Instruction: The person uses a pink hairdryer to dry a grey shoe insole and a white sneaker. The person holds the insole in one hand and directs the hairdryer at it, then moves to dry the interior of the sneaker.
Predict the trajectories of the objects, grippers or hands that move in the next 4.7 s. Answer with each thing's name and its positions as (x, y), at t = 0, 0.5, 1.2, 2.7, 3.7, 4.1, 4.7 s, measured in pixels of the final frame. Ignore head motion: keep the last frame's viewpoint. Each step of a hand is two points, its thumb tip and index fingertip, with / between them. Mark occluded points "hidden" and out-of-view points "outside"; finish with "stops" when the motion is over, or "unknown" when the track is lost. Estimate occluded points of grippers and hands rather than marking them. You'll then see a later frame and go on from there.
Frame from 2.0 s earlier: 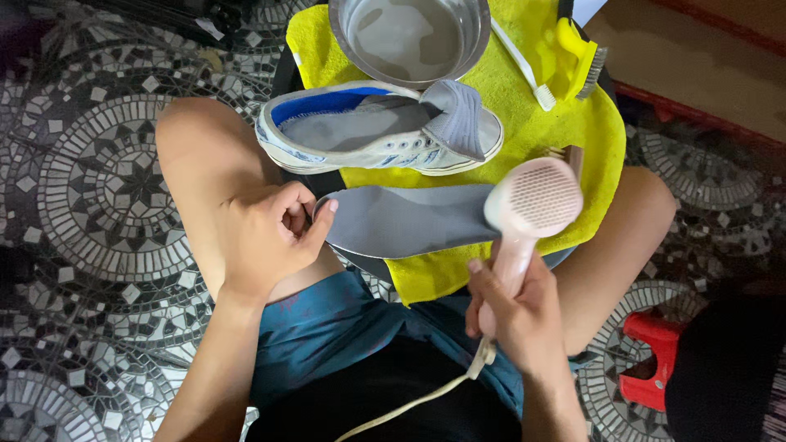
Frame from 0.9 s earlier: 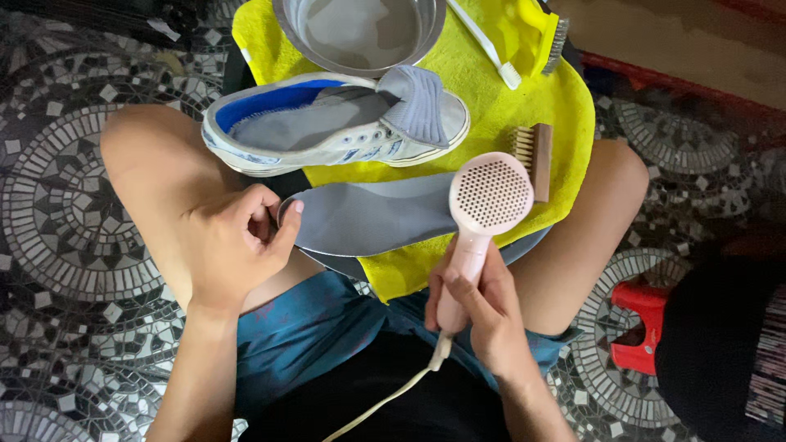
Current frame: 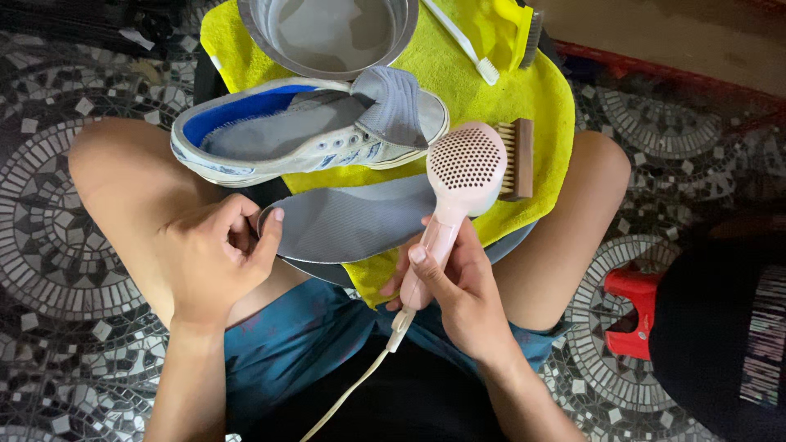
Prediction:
pink hairdryer: (456, 203) (435, 210) (458, 202) (467, 210) (466, 204) (458, 198) (444, 205)
right hand: (417, 252)/(420, 227) (400, 274)/(404, 243) (423, 257)/(422, 233) (436, 261)/(428, 241) (440, 256)/(431, 232) (428, 246)/(423, 228) (411, 263)/(410, 239)

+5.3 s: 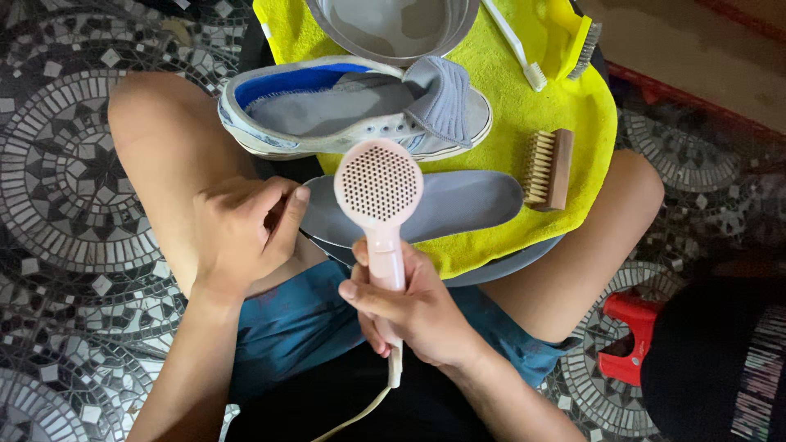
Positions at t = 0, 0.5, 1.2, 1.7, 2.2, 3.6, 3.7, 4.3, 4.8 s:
pink hairdryer: (381, 217) (360, 230) (366, 228) (423, 234) (505, 227) (432, 226) (415, 223) (447, 196) (467, 204)
left hand: (300, 184)/(292, 203) (289, 201)/(302, 200) (291, 198)/(298, 202) (310, 199)/(294, 212) (307, 196)/(292, 209) (370, 268)/(366, 190) (367, 273)/(372, 189) (357, 255)/(349, 191) (351, 253)/(346, 197)
right hand: (340, 291)/(362, 271) (337, 321)/(351, 292) (342, 315)/(355, 291) (379, 298)/(397, 281) (450, 280)/(464, 267) (387, 292)/(406, 279) (373, 290)/(394, 278) (405, 264)/(421, 251) (418, 268)/(439, 252)

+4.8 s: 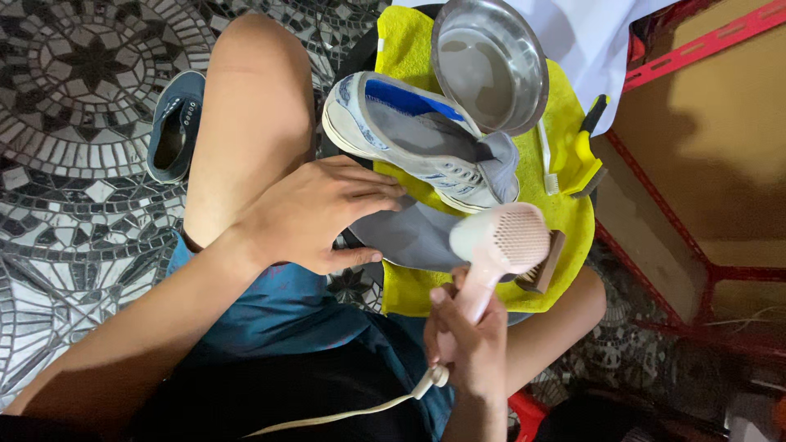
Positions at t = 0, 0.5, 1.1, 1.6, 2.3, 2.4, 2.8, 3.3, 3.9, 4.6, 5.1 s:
pink hairdryer: (495, 258) (503, 255) (451, 240) (440, 275) (414, 289) (428, 273) (410, 251) (439, 214) (439, 161) (394, 165) (395, 165)
white sneaker with blue lining: (420, 142) (420, 142) (420, 142) (420, 142) (420, 142) (420, 142) (420, 142) (436, 148) (434, 155) stops
left hand: (383, 258)/(401, 208) (386, 252)/(401, 210) (387, 256)/(402, 207) (375, 218)/(405, 202) (385, 210)/(405, 198) (378, 212)/(396, 191) (360, 194)/(383, 183) (417, 161)/(415, 49) (408, 161)/(405, 83) (408, 175)/(402, 78) (408, 177)/(403, 81)
right hand: (432, 295)/(453, 288) (447, 289)/(461, 284) (394, 285)/(413, 278) (365, 291)/(361, 301) (336, 308)/(341, 310) (351, 297)/(355, 321) (342, 302)/(364, 285) (355, 273)/(379, 257) (358, 185)/(380, 196) (332, 189)/(348, 193) (332, 190)/(348, 194)

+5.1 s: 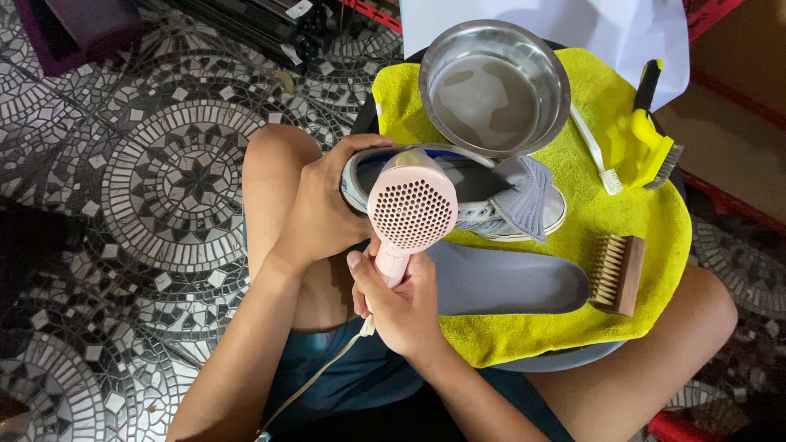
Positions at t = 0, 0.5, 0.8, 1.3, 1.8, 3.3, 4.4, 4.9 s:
pink hairdryer: (407, 217) (407, 219) (407, 220) (407, 221) (405, 220) (402, 221) (421, 209) (404, 235)
white sneaker with blue lining: (452, 194) (450, 195) (453, 194) (453, 197) (452, 195) (451, 197) (452, 203) (453, 211)
left hand: (412, 232)/(387, 144) (412, 228)/(387, 142) (402, 215)/(387, 145) (404, 219)/(386, 146) (399, 218)/(385, 147) (401, 215)/(389, 150) (409, 226)/(389, 156) (402, 229)/(384, 180)
right hand: (352, 258)/(368, 257) (351, 262)/(367, 261) (353, 259)/(368, 265) (352, 259)/(371, 264) (350, 260)/(367, 267) (349, 261)/(366, 274) (361, 273)/(385, 269) (347, 298)/(371, 292)

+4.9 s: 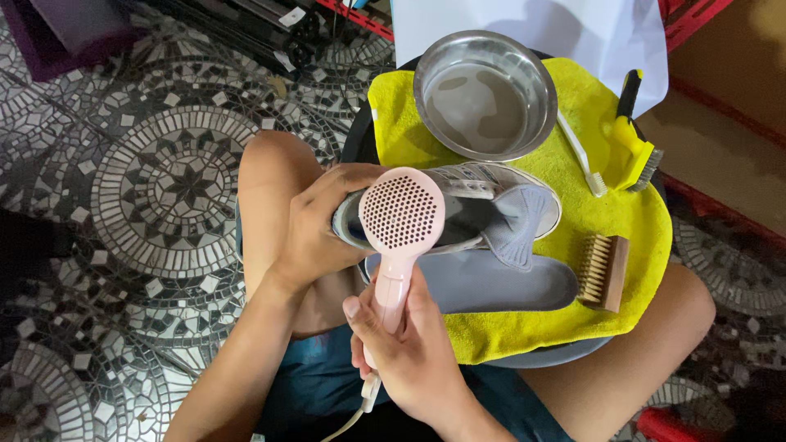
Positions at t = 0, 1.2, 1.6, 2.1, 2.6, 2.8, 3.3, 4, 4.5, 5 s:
pink hairdryer: (400, 237) (417, 299) (458, 333) (480, 314) (494, 294) (520, 288) (535, 285) (477, 279) (467, 286) (507, 290)
white sneaker with blue lining: (447, 214) (448, 234) (451, 235) (435, 246) (443, 250) (444, 251) (446, 248) (435, 251) (431, 250) (437, 250)
left hand: (399, 231)/(382, 184) (371, 262)/(394, 226) (377, 260)/(392, 227) (362, 266)/(391, 227) (368, 259)/(391, 226) (370, 250)/(399, 226) (371, 245)/(399, 227) (371, 243)/(399, 227) stops
right hand: (347, 299)/(369, 293) (363, 363)/(377, 367) (390, 390)/(404, 390) (401, 389)/(409, 384) (410, 353)/(424, 355) (439, 340)/(451, 340) (451, 348)/(468, 346) (402, 362)/(420, 350) (379, 373)/(410, 357) (406, 362)/(437, 350)

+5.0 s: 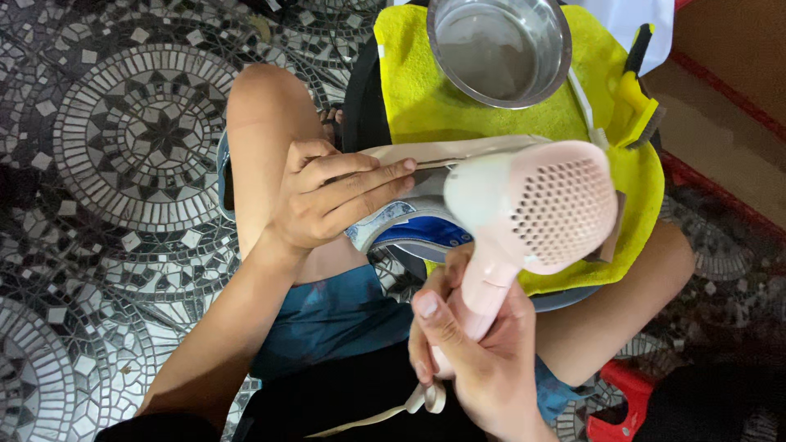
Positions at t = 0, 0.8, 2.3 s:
pink hairdryer: (524, 230) (577, 241) (456, 236)
white sneaker with blue lining: (448, 194) (461, 187) (455, 165)
left hand: (385, 182)/(408, 174) (395, 196)/(408, 164) (402, 179)/(398, 138)
right hand: (420, 298)/(450, 289) (486, 297)/(504, 290) (398, 282)/(416, 296)

